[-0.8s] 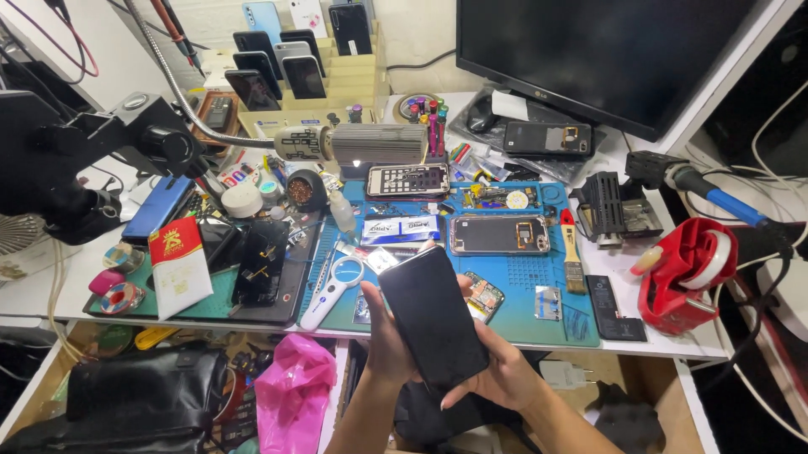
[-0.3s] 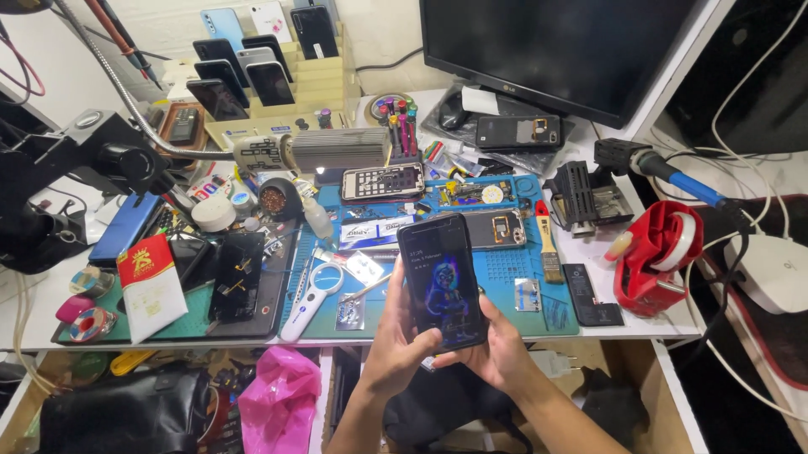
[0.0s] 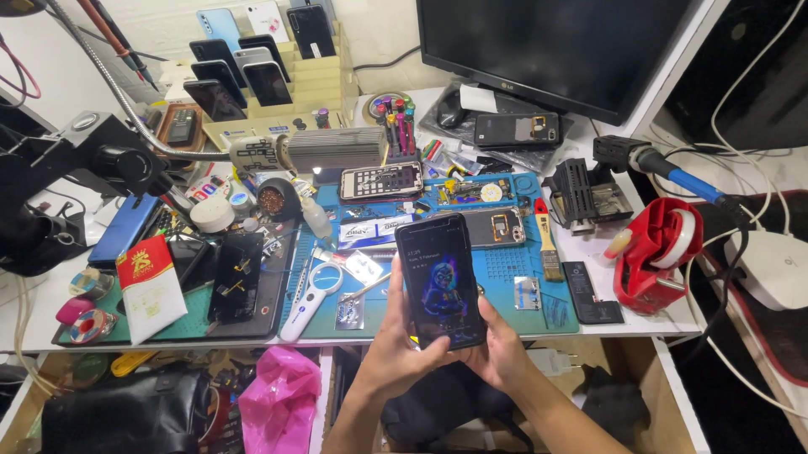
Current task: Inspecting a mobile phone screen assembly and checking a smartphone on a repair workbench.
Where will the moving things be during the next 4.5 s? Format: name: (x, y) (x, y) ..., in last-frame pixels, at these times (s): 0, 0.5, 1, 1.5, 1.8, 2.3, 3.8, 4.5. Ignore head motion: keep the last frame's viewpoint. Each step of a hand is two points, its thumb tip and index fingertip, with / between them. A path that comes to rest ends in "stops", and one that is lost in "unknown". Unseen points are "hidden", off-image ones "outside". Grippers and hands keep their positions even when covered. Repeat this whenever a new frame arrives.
left hand: (450, 337)/(395, 256) (424, 324)/(406, 247) (430, 317)/(417, 256) (432, 323)/(414, 250) (451, 318)/(413, 252) (407, 296)/(387, 246) (403, 300)/(383, 244) (384, 298)/(385, 244)
right hand: (481, 297)/(434, 295) (471, 300)/(445, 274) (473, 300)/(445, 278) (477, 299)/(449, 278) (468, 309)/(447, 283) (468, 304)/(448, 276) (497, 302)/(460, 289) (502, 304)/(460, 286)

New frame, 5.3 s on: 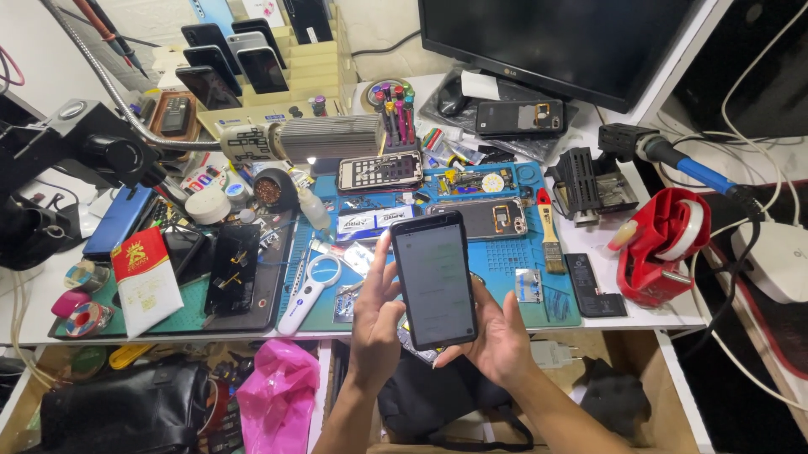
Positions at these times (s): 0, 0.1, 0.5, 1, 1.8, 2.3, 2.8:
black smartphone: (433, 280) (436, 278) (438, 273) (418, 296) (440, 272) (430, 281) (431, 280)
left hand: (397, 304)/(389, 234) (402, 305)/(394, 238) (428, 324)/(399, 250) (404, 258)/(394, 239) (421, 328)/(404, 256) (411, 297)/(398, 265) (437, 312)/(399, 264)
right hand: (512, 293)/(453, 272) (514, 292)/(453, 271) (515, 293)/(455, 271) (495, 309)/(439, 285) (520, 290)/(456, 266) (512, 298)/(450, 270) (510, 299)/(450, 273)

